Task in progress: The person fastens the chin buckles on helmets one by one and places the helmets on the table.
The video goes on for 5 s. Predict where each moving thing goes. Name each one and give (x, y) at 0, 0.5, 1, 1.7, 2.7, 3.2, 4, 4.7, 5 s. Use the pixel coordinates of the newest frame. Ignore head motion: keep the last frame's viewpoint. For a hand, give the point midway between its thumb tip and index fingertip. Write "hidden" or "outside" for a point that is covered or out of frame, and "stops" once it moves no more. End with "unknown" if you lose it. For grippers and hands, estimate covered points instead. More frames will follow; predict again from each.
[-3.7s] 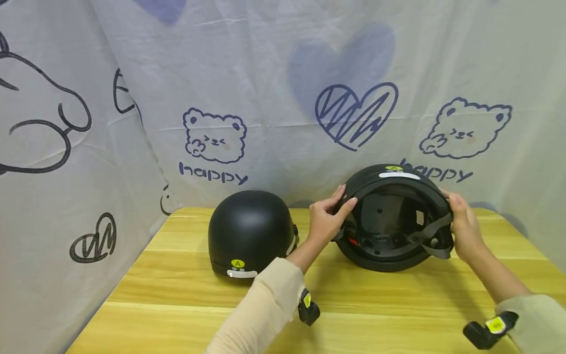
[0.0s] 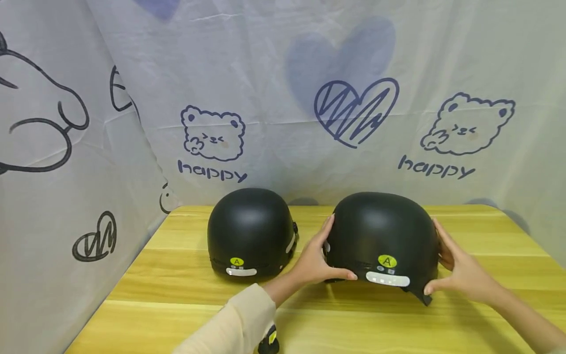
black helmet with yellow sticker: (383, 242) (381, 255) (379, 258) (378, 258) (388, 250) (393, 245) (399, 242) stops
left hand: (339, 239) (339, 256) (336, 262) (333, 262) (345, 255) (350, 251) (357, 247) (326, 233) (309, 226)
right hand: (419, 250) (416, 266) (412, 270) (415, 282) (419, 269) (426, 260) (429, 255) (427, 233) (413, 227)

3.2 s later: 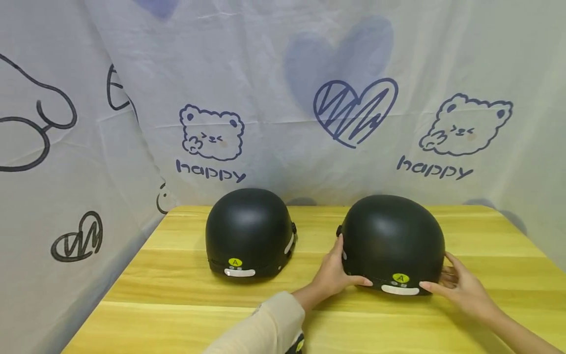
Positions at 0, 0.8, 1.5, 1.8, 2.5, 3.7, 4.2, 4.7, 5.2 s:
left hand: (349, 251) (356, 248) (325, 234) (308, 226) (251, 216) (206, 229) (209, 225) (211, 231) (213, 237)
right hand: (424, 260) (428, 256) (425, 233) (412, 227) (365, 214) (296, 242) (279, 247) stops

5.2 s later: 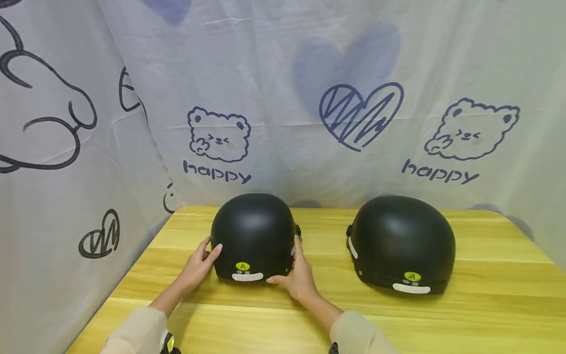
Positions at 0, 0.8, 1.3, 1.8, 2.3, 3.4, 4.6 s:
black helmet with yellow sticker: (254, 238) (254, 232) (254, 225) (255, 220) (256, 208) (259, 211) (261, 225)
left hand: (218, 237) (219, 239) (216, 232) (216, 225) (216, 213) (215, 194) (217, 200)
right hand: (281, 251) (283, 244) (284, 235) (287, 227) (289, 216) (297, 201) (297, 204)

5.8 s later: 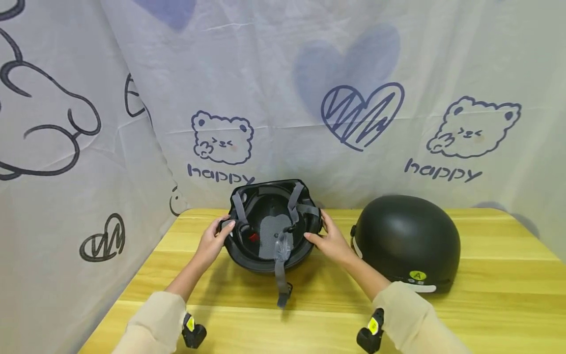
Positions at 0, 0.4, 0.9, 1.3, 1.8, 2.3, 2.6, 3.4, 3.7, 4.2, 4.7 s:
black helmet with yellow sticker: (271, 227) (272, 226) (272, 225) (276, 227) (279, 229) stops
left hand: (233, 216) (234, 218) (233, 217) (244, 220) (251, 223) (257, 231) (261, 234) (261, 235) (262, 232) (261, 222) (269, 213)
right hand: (310, 217) (310, 213) (311, 212) (312, 209) (315, 205) (311, 206) (312, 206) (315, 207) (319, 208) (320, 212) (317, 217)

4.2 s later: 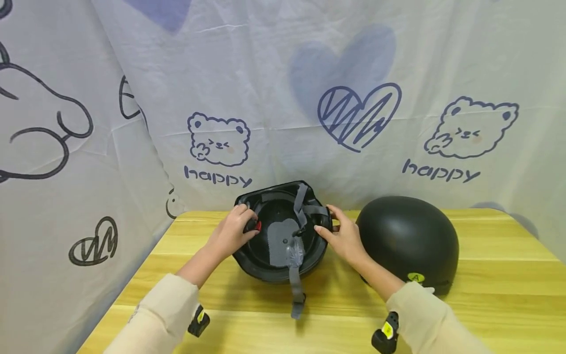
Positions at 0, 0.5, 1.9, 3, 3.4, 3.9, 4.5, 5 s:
left hand: (258, 224) (266, 215) (250, 216) (250, 219) (253, 220) (251, 218) (251, 217) (248, 211)
right hand: (318, 214) (315, 219) (285, 276) (272, 302) (273, 311) (277, 294) (282, 248) (288, 222)

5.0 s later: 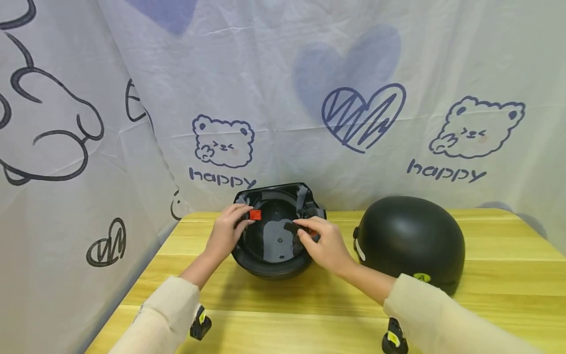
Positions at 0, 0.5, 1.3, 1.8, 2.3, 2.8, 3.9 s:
left hand: (253, 213) (256, 212) (260, 216) (262, 219) (263, 221) (263, 222) (270, 228)
right hand: (293, 224) (288, 214) (280, 218) (279, 218) (277, 221) (278, 224) (283, 230)

